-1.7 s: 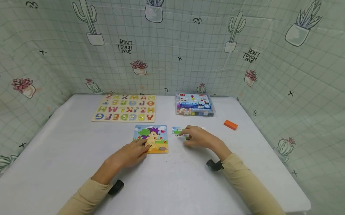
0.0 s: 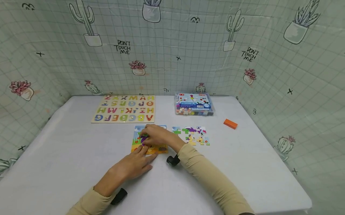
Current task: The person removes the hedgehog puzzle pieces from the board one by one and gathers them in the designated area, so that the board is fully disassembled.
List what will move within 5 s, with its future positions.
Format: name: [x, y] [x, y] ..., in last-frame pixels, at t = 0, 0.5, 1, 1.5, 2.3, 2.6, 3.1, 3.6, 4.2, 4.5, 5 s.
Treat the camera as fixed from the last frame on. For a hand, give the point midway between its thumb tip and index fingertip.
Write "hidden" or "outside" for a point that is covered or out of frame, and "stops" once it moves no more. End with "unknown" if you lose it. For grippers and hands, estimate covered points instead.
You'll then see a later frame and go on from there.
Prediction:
jigsaw piece with purple spines and flower: [141, 140] [142, 139] [141, 138] [143, 138] [173, 138] [178, 140] [178, 141] [177, 141] hidden hidden hidden
right hand: [143, 139] [142, 138] [142, 138] [144, 138] [174, 137] [179, 140] [179, 141] [179, 141] [167, 144] [161, 145] [159, 145]

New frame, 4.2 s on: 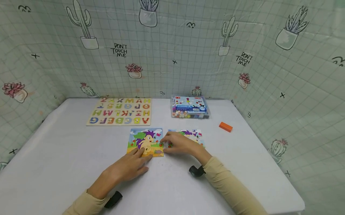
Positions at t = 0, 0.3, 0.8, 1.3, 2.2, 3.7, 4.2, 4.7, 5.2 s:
orange corner jigsaw piece with gray stone: [158, 152] [158, 152] [156, 151] [155, 151] [156, 151] [158, 147] [178, 145] [200, 152] [203, 155]
right hand: [163, 146] [157, 148] [154, 148] [155, 149] [155, 149] [157, 147] [178, 145] [198, 151] [202, 155]

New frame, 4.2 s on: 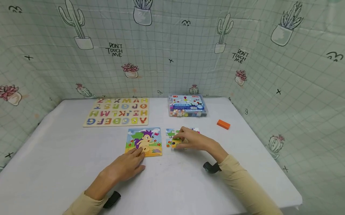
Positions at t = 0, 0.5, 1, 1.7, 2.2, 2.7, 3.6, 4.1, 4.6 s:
orange corner jigsaw piece with gray stone: [176, 143] [198, 150] [202, 153] stops
left hand: [146, 160] [146, 159] [146, 160] [144, 158] [138, 157] stops
right hand: [176, 143] [197, 149] [200, 153] [197, 151] [176, 148] [156, 147] [145, 149] stops

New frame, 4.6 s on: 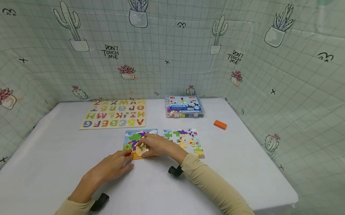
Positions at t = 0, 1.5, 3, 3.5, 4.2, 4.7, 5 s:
jigsaw piece with hedgehog belly and feet: [141, 150] [181, 151] [182, 152] [184, 153] stops
right hand: [142, 151] [181, 151] [178, 153] [156, 151] [134, 151] stops

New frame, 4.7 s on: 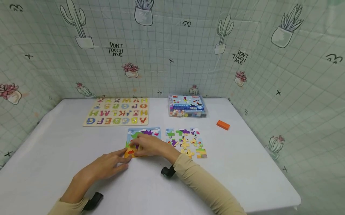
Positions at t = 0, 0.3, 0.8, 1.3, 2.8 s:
orange corner jigsaw piece with red patch: [130, 152] [131, 151] [131, 150] [131, 150] [170, 156]
right hand: [135, 150] [134, 150] [134, 149] [134, 150] [170, 155]

